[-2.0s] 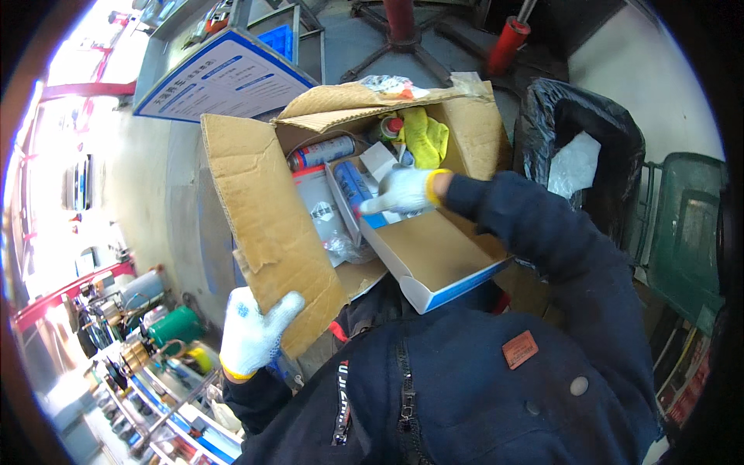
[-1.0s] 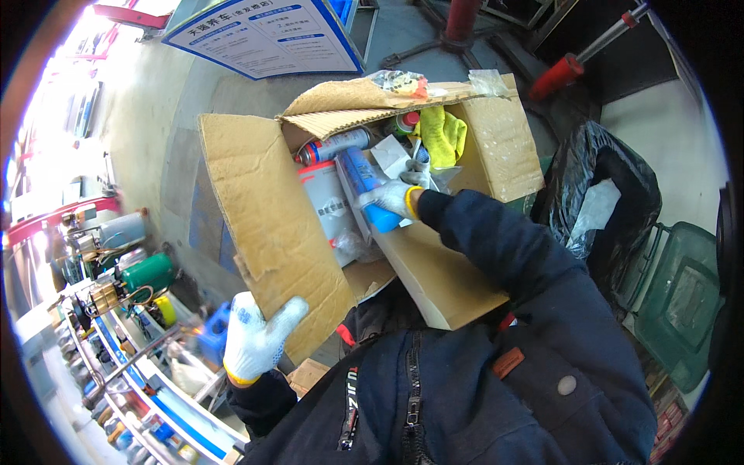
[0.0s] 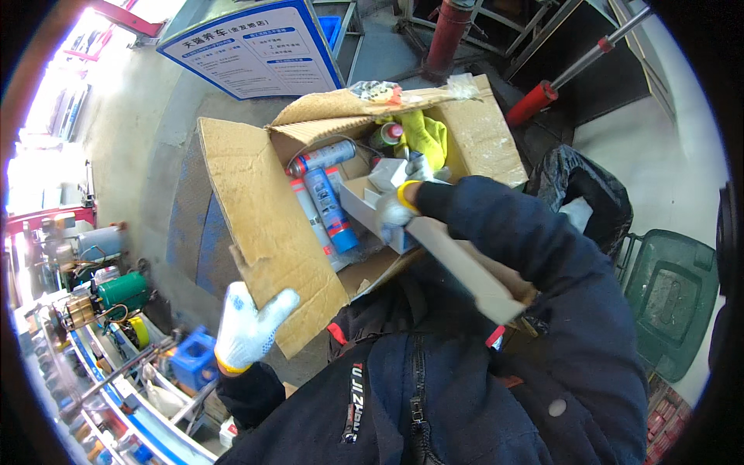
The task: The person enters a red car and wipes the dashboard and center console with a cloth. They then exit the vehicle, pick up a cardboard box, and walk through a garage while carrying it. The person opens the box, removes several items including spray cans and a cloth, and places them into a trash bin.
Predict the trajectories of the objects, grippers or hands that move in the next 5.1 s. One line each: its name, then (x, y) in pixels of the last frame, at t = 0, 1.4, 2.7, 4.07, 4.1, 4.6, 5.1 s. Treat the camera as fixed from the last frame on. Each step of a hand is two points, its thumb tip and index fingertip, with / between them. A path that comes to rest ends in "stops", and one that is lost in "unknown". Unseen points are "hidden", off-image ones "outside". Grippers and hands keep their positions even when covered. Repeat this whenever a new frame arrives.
large brown cardboard box: (349, 198) (463, 167) (483, 170) (362, 183) (363, 181) (343, 167) (240, 171)
blue and white lidded carton: (424, 232) (556, 277) (591, 276) (563, 265) stops
small white box: (388, 176) (558, 235) (617, 231) (373, 263) (381, 257) (473, 194) (373, 87)
yellow cloth: (424, 139) (507, 144) (524, 148) (433, 138) (433, 136) (394, 122) (266, 127)
green spray can: (387, 135) (488, 141) (507, 144) (401, 129) (402, 128) (366, 125) (249, 139)
grey and red flat package: (314, 221) (447, 207) (467, 210) (344, 190) (346, 187) (328, 199) (240, 206)
blue spray can with blue cap: (330, 209) (478, 178) (496, 178) (381, 163) (381, 162) (357, 159) (247, 173)
blue and red spray can with tube: (323, 157) (448, 155) (471, 156) (340, 138) (340, 137) (313, 147) (213, 176)
blue and red spray can with tube: hidden (489, 181) (507, 182) (396, 166) (398, 164) (376, 158) (260, 165)
clear plastic bag: hidden (493, 198) (507, 201) (415, 191) (415, 190) (388, 180) (277, 178)
left hand: (287, 298)/(284, 284) (380, 226)/(360, 212) (415, 230)/(379, 212) (300, 289)/(298, 272) (300, 287)/(297, 269) (273, 260)/(272, 257) (219, 256)/(218, 248)
right hand: (394, 249)/(392, 246) (546, 290)/(555, 286) (610, 238)/(620, 237) (399, 265)/(371, 230) (408, 258)/(380, 226) (479, 199)/(477, 197) (374, 89)/(389, 85)

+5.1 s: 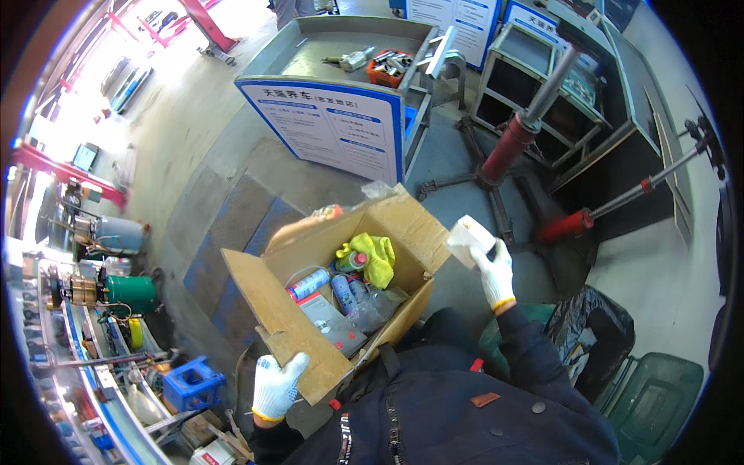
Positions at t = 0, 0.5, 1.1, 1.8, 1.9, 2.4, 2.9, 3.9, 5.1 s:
large brown cardboard box: (337, 291) (289, 263) (273, 232) (265, 234) (269, 239) (294, 271) (377, 303) (384, 329) (136, 340)
small white box: (470, 241) (387, 72) (378, 77) hidden hidden hidden hidden hidden hidden
yellow cloth: (372, 256) (309, 232) (296, 201) (325, 222) (338, 234) (366, 259) (389, 302) (414, 300) (140, 340)
green spray can: (352, 262) (294, 243) (281, 209) (284, 204) (291, 208) (319, 231) (355, 261) (424, 315) (138, 252)
grey and red flat package: (331, 324) (294, 303) (267, 266) (258, 247) (261, 251) (286, 284) (357, 317) (369, 339) hidden
blue spray can with blue cap: (344, 295) (297, 270) (280, 234) (274, 227) (280, 230) (309, 256) (401, 267) hidden hidden
blue and red spray can with tube: (308, 285) (266, 277) (249, 236) (253, 218) (258, 219) (278, 244) (303, 257) (366, 289) hidden
clear plastic bag: (373, 310) (323, 275) (302, 241) (293, 236) (298, 240) (325, 274) (427, 293) hidden hidden
blue cap with thin hose: hidden hidden hidden hidden hidden (304, 228) (334, 241) (412, 276) hidden
left hand: (303, 365)/(301, 356) (261, 342)/(255, 336) (234, 311)/(231, 301) (234, 295)/(238, 291) (234, 301)/(236, 293) (254, 341)/(252, 327) (335, 406)/(329, 380) (337, 415)/(333, 399) (137, 371)/(140, 372)
right hand: (472, 246)/(482, 240) (394, 84)/(397, 64) (383, 102)/(388, 80) (336, 237)/(332, 215) (346, 242)/(345, 223) (373, 264)/(370, 260) (410, 255)/(419, 240) (440, 337)/(445, 310) (136, 250)/(147, 244)

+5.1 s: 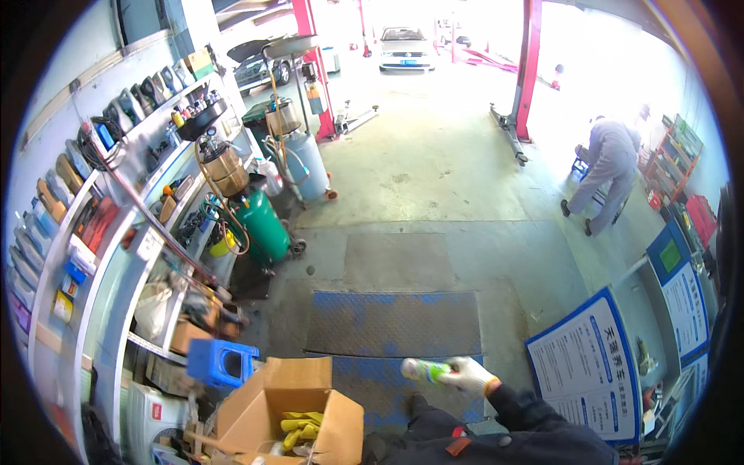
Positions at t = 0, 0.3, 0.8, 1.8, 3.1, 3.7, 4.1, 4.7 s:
large brown cardboard box: (291, 418) (228, 375) (174, 355) (179, 324) (190, 442) outside hidden hidden
yellow cloth: (300, 428) (233, 388) (180, 353) (184, 321) (176, 431) outside hidden hidden
green spray can: (428, 371) (284, 261) (170, 204) (162, 150) hidden hidden hidden hidden
grey and red flat package: hidden hidden hidden hidden (182, 440) outside hidden hidden
clear plastic bag: hidden hidden hidden hidden (184, 432) outside hidden hidden
left hand: (262, 457)/(265, 461) (203, 430)/(211, 436) (167, 400)/(174, 404) (170, 333)/(175, 340) (182, 401)/(194, 422) outside unknown
right hand: (443, 382)/(447, 376) (294, 262)/(302, 261) (176, 194)/(179, 200) (154, 142)/(161, 134) outside outside unknown

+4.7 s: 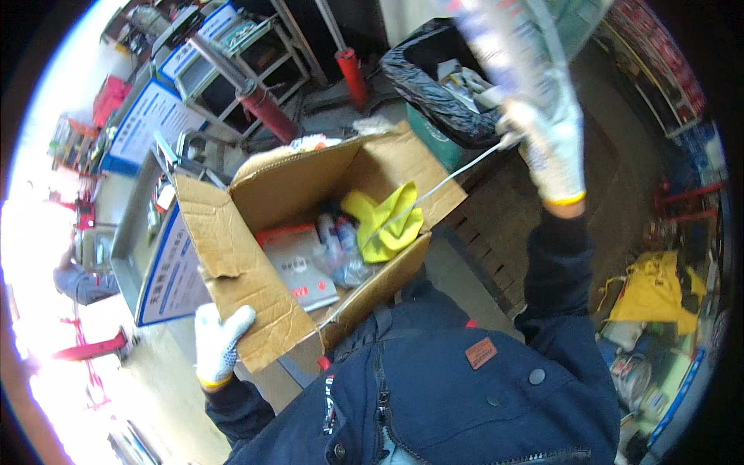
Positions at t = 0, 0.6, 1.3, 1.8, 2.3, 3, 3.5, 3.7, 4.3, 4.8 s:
large brown cardboard box: (314, 238) (322, 134) (326, 152) (323, 159) (324, 152) (333, 173) (329, 177) (327, 172) (333, 197) (339, 201)
yellow cloth: (386, 223) (372, 117) (365, 93) (341, 94) (346, 96) (357, 96) (352, 94) (352, 84) (343, 111) (356, 106)
grey and red flat package: (298, 267) (307, 165) (323, 200) (333, 203) (441, 26) (442, 52) stops
blue spray can with blue cap: (330, 241) (330, 138) hidden hidden (323, 131) (343, 199) (341, 148) (351, 130) (334, 171) (343, 170)
blue and red spray can with tube: (511, 58) outside hidden hidden hidden hidden hidden hidden hidden hidden
blue and red spray can with tube: (348, 237) (344, 112) hidden hidden (328, 119) (333, 130) (330, 129) (328, 128) hidden hidden
clear plastic bag: (346, 267) (346, 154) (357, 132) (352, 134) (342, 135) (349, 149) (386, 163) (371, 164) (354, 168) (351, 173)
blue cap with thin hose: hidden (328, 118) (322, 106) (313, 111) (304, 117) (310, 120) (306, 123) (304, 124) (300, 141) (307, 140)
left hand: (250, 313)/(247, 309) (269, 187)/(263, 196) (351, 221)/(324, 216) (353, 223)/(330, 222) (352, 208)/(332, 209) (417, 231)/(363, 238) (384, 247)/(346, 242) (384, 240)/(347, 234) (414, 277)/(367, 273) (413, 271)/(368, 277)
right hand: (511, 106)/(524, 80) outside (332, 177)/(315, 166) (323, 192)/(310, 184) (470, 7)/(478, 4) (345, 214)/(354, 205) (347, 144)/(335, 162) (350, 136)/(345, 149) (338, 199)/(330, 195) (339, 205)/(325, 200)

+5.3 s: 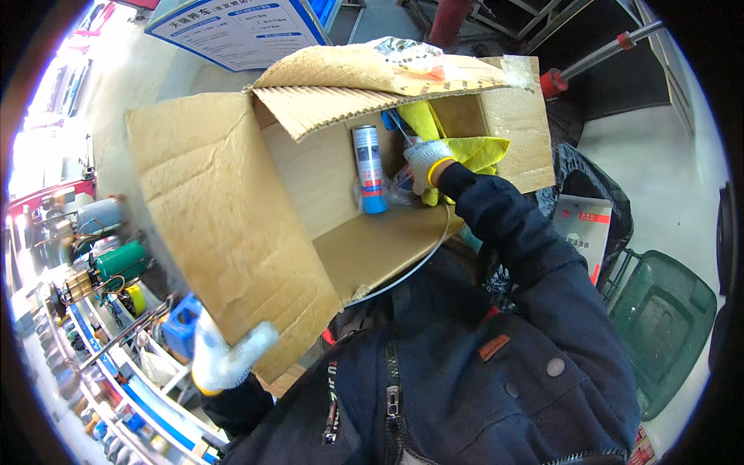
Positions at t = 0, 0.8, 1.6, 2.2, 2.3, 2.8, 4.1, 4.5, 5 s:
large brown cardboard box: (331, 192) (371, 175) (346, 207) (322, 206) (322, 204) (344, 190) (310, 217) (298, 237) (268, 238)
yellow cloth: (463, 151) (484, 166) (491, 168) (439, 194) (441, 191) (447, 171) (410, 170) (398, 187) (392, 146)
blue spray can with blue cap: (370, 170) (418, 180) (403, 193) (364, 192) (366, 190) (386, 193) (356, 201) (339, 200) (296, 239)
blue and red spray can with tube: (409, 172) (646, 217) (544, 241) stops
blue, white and red spray can with tube: hidden (449, 153) (439, 159) (433, 162) (443, 157) (614, 229) (431, 206) (364, 219) (465, 257)
clear plastic bag: (398, 188) (412, 196) (400, 208) (372, 207) (375, 204) (383, 207) (355, 213) (368, 195) (382, 200)
blue cap with thin hose: (391, 119) (396, 119) (402, 118) (391, 119) (390, 118) (380, 123) (376, 125) (368, 131) (358, 139)
left hand: (269, 327)/(253, 277) (276, 316)/(273, 277) (287, 347)/(273, 299) (273, 337)/(262, 290) (269, 335)/(260, 289) (264, 315)/(260, 278) (263, 327)/(261, 289) (272, 353)/(256, 308) (245, 347)/(236, 306)
right hand: (416, 181)/(414, 162) (643, 259)/(657, 246) (420, 143)/(420, 139) (448, 171)/(457, 140) (461, 164)/(477, 136) (630, 241)/(631, 236) (467, 175)/(466, 153) (369, 195)/(376, 203) (458, 179)/(450, 171)

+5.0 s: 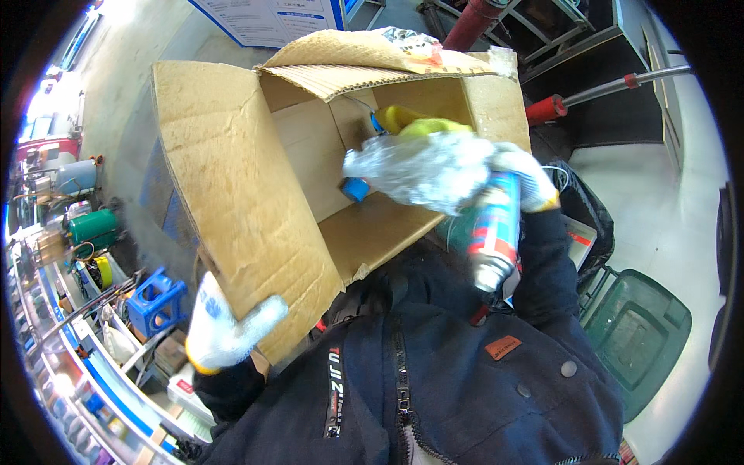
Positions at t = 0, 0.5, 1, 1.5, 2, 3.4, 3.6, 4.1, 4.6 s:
large brown cardboard box: (325, 180) (379, 161) (411, 156) (369, 150) (360, 110) (456, 122) (453, 121) (438, 120) (450, 122)
yellow cloth: (424, 128) (586, 209) (571, 239) (579, 242) (579, 242) (579, 242) (579, 242) (579, 242) (586, 228)
blue spray can with blue cap: (358, 185) (421, 167) (450, 166) (417, 151) (415, 107) (476, 160) (472, 160) (459, 159) (469, 161)
blue, white and red spray can with tube: (495, 230) (645, 320) (550, 268) (560, 242) (422, 150) (580, 258) (585, 282) (599, 274) (547, 256)
clear plastic bag: (424, 170) (662, 252) (554, 249) (557, 248) (561, 247) (561, 247) (561, 247) (561, 247) hidden
blue cap with thin hose: (378, 121) (435, 123) (465, 123) (429, 110) hidden (563, 199) (563, 199) (563, 199) hidden
left hand: (278, 308)/(268, 258) (285, 284)/(278, 243) (301, 276)/(287, 227) (276, 284)/(269, 239) (266, 258)/(242, 191) (354, 172)/(326, 150) (345, 175)/(325, 158) (332, 183)/(302, 161) (361, 173)/(312, 145)
right hand: (498, 159)/(485, 154) (662, 292)/(654, 281) (570, 247)/(567, 250) (580, 197)/(563, 181) (416, 109)/(416, 105) (605, 254)/(601, 251) (607, 268)/(600, 263) (623, 268)/(616, 271) (561, 233)/(564, 229)

